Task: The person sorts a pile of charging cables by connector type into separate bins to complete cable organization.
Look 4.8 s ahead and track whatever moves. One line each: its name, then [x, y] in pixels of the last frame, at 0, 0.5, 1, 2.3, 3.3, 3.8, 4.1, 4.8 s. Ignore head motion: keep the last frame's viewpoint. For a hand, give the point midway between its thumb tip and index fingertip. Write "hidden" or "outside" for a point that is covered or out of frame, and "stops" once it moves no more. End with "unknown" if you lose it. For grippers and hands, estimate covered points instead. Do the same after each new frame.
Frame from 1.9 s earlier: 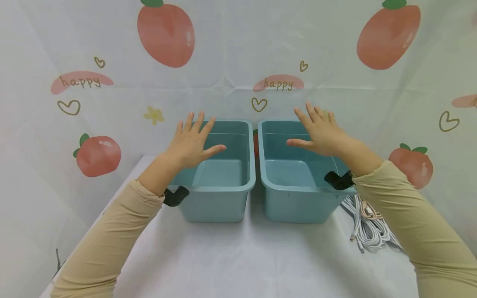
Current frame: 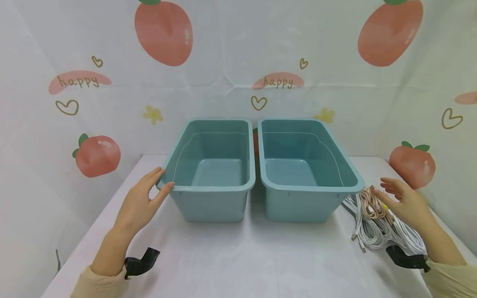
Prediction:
pink coiled cable with silver plugs: [370, 203] [370, 203] [369, 199] [377, 181] [378, 149] [364, 138] [352, 134] [313, 122]
right hand: [377, 187] [366, 204] [365, 208] [378, 187] [381, 159] [367, 149] [355, 144] [314, 131]

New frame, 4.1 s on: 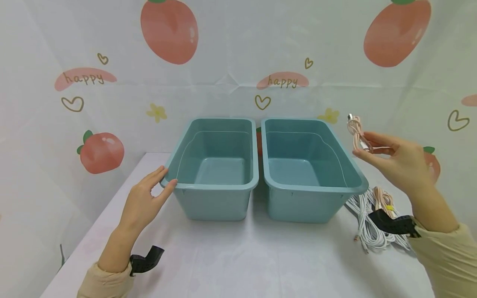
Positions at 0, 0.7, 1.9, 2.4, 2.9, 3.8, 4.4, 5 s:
pink coiled cable with silver plugs: [358, 134] [319, 122] [265, 115] [249, 114] [239, 112] [229, 121] [233, 128] [225, 168]
right hand: [360, 145] [319, 131] [263, 123] [245, 121] [233, 116] [222, 123] [224, 128] [226, 129]

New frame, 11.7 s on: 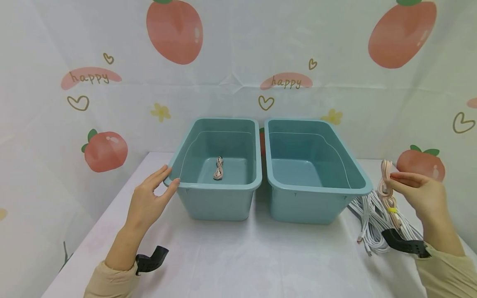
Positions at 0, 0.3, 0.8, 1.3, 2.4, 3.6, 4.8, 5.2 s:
pink coiled cable: hidden [388, 168] [379, 157] [362, 146] [300, 132] [253, 123] [232, 126] [228, 132]

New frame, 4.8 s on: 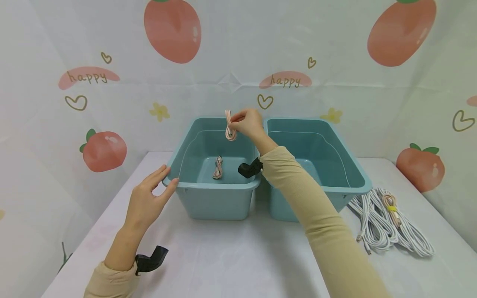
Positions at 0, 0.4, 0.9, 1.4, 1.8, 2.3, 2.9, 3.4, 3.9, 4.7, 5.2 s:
pink coiled cable: [230, 126] [227, 131] [232, 131] [226, 165] stops
right hand: [227, 123] [225, 127] [231, 126] [229, 125] [235, 120] [258, 123] [300, 140] [338, 155] [378, 170] [396, 203] [397, 212]

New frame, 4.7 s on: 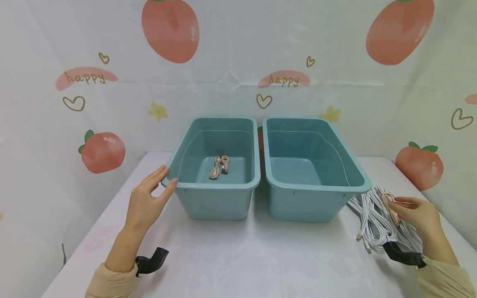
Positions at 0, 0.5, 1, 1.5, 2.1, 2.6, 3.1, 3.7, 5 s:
pink cable with yellow tie: [391, 207] [391, 207] [391, 206] [390, 195] [390, 174] [385, 158] [371, 147] [347, 134] [282, 119]
right hand: [395, 201] [396, 210] [396, 209] [393, 197] [391, 178] [387, 162] [372, 150] [349, 137] [283, 121]

